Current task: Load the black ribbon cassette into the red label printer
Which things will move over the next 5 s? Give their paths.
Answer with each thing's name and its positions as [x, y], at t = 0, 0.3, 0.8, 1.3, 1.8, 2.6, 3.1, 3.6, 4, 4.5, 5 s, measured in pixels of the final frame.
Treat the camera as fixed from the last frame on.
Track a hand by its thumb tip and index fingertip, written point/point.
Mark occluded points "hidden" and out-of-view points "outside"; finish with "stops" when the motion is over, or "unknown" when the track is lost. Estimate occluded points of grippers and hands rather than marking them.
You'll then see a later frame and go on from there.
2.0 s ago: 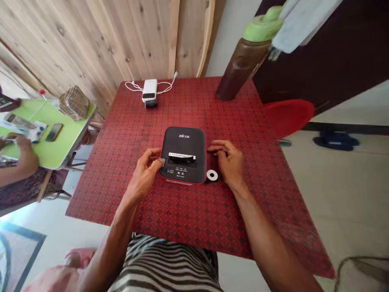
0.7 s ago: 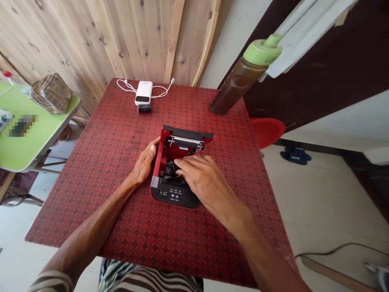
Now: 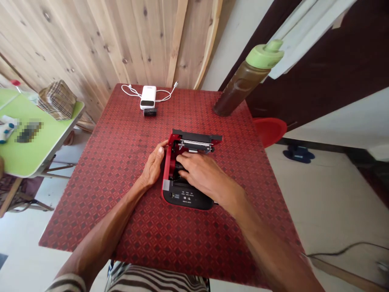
black ribbon roll with white core: [181, 169] [183, 169] [215, 169] [223, 186] [255, 204] [212, 157] stops
black ribbon roll with white core: [216, 199] [216, 199] [216, 199] [216, 199] [216, 199] [216, 199] [216, 199] [216, 199] [242, 204] [206, 181] [183, 170]
left hand: [164, 146]/[173, 142] [165, 146]/[174, 142] [198, 189]/[181, 141] [224, 196]/[221, 178] [264, 238]/[231, 199] [157, 157]/[154, 156] [159, 159]/[156, 157] [164, 157]/[163, 151] [162, 155]/[161, 152] [156, 156]/[157, 152] [159, 160]/[162, 157]
right hand: [182, 168]/[176, 169] [186, 170]/[181, 171] [210, 175]/[213, 166] [228, 193]/[201, 175] [234, 205]/[243, 193] [203, 155]/[213, 154] [202, 165]/[208, 153] [212, 209]/[213, 189] [230, 205]/[229, 196] [207, 190]/[201, 177] [189, 173]/[181, 173]

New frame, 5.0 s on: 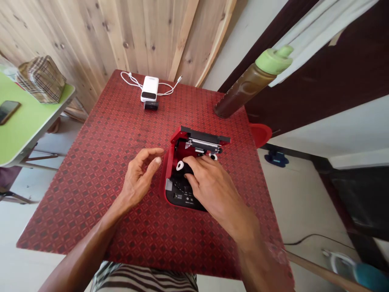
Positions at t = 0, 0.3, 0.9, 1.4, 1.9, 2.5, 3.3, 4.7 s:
left hand: [161, 156]/[164, 153] [161, 156]/[163, 154] [162, 156]/[162, 153] [179, 176]/[185, 165] [181, 177]/[187, 182] [191, 121]/[188, 136] [179, 168]/[170, 143] [169, 178]/[169, 157]
right hand: [189, 172]/[181, 171] [190, 168]/[176, 165] [189, 176]/[175, 169] [192, 180]/[190, 181] [196, 184]/[192, 183] [199, 192]/[191, 190] [204, 193]/[195, 190] [217, 182]/[199, 182]

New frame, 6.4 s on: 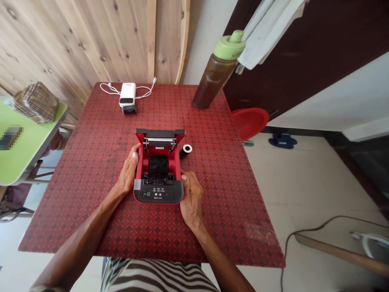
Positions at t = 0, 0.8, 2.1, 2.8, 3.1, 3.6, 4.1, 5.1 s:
black ribbon roll with white core: [186, 151] [186, 151] [186, 151] [186, 151] [186, 150] [210, 143] [206, 163] [155, 165]
black ribbon roll with white core: [159, 165] [154, 165] [187, 172] stops
right hand: [185, 175]/[171, 176] [157, 159]/[152, 162] [190, 178]/[187, 169] [199, 162]/[196, 152] [183, 157]/[183, 149] [206, 148]/[211, 142] [204, 176]/[202, 160] [164, 166]/[155, 167]

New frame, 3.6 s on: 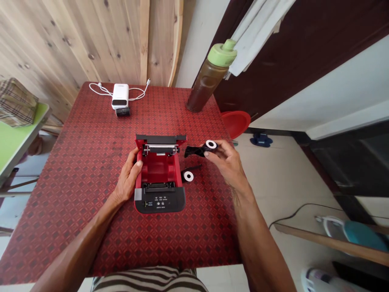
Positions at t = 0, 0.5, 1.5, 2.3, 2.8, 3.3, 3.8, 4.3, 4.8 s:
black ribbon roll with white core: [208, 148] [215, 172] [156, 171] [157, 171] [159, 174] stops
left hand: [141, 160]/[143, 147] [123, 156]/[132, 144] [146, 193]/[151, 186] [149, 188]/[156, 184] [153, 189]/[158, 189] [143, 148]/[138, 133] [150, 163]/[145, 145] [150, 174]/[143, 153] [149, 174]/[143, 156]
right hand: [203, 152]/[207, 146] [212, 184]/[206, 167] [164, 172]/[154, 173] [162, 187]/[148, 185] [166, 189]/[161, 194] [168, 194]/[162, 197] [174, 193]/[163, 193] [171, 194]/[165, 187] [175, 196]/[173, 181]

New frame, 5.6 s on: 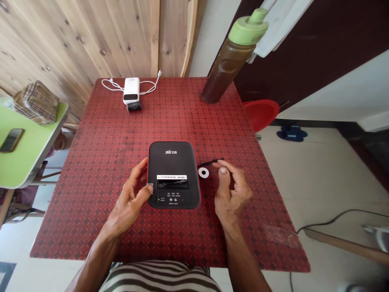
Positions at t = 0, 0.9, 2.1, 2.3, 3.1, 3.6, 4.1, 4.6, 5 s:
black ribbon roll with white core: [170, 170] [170, 170] [165, 163] [165, 163] [236, 180] [208, 146] [204, 134] [195, 147] [194, 148]
left hand: [155, 181]/[152, 158] [148, 177]/[149, 159] [142, 162]/[145, 157] [142, 163]/[146, 157] [144, 162]/[146, 157] stops
right hand: [222, 168]/[216, 162] [183, 172]/[171, 169] [169, 162]/[163, 164] [169, 159]/[164, 164] [224, 188]/[231, 171] [205, 150]/[206, 144] [203, 137]/[208, 133] [192, 152]/[194, 147] [200, 154]/[200, 140]

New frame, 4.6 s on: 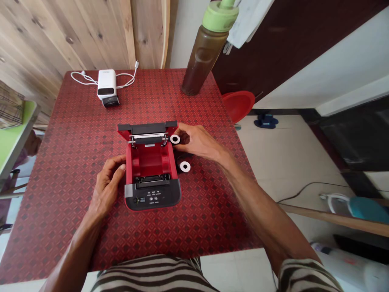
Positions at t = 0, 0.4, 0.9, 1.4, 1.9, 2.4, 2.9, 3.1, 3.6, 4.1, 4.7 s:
black ribbon roll with white core: [184, 167] [184, 167] [185, 167] [194, 178] [157, 186] [144, 177] [164, 189] [172, 174] [144, 178] [149, 181] [150, 165]
left hand: [126, 164]/[128, 159] [125, 164]/[128, 158] [126, 164]/[129, 158] [118, 171]/[115, 159] [153, 198]/[145, 184] [139, 189]/[129, 179] [150, 212]/[149, 211] [113, 193]/[117, 189] [129, 187]/[130, 167] [152, 182]/[146, 177] [119, 156]/[124, 154]
right hand: [174, 147]/[175, 142] [180, 149]/[180, 134] [177, 169]/[181, 167] [187, 187]/[197, 172] [150, 200]/[162, 184] [157, 192]/[164, 184] [162, 198]/[160, 187] [165, 184]/[164, 173] [140, 179]/[140, 177] [144, 187]/[146, 176] [153, 168]/[148, 170]

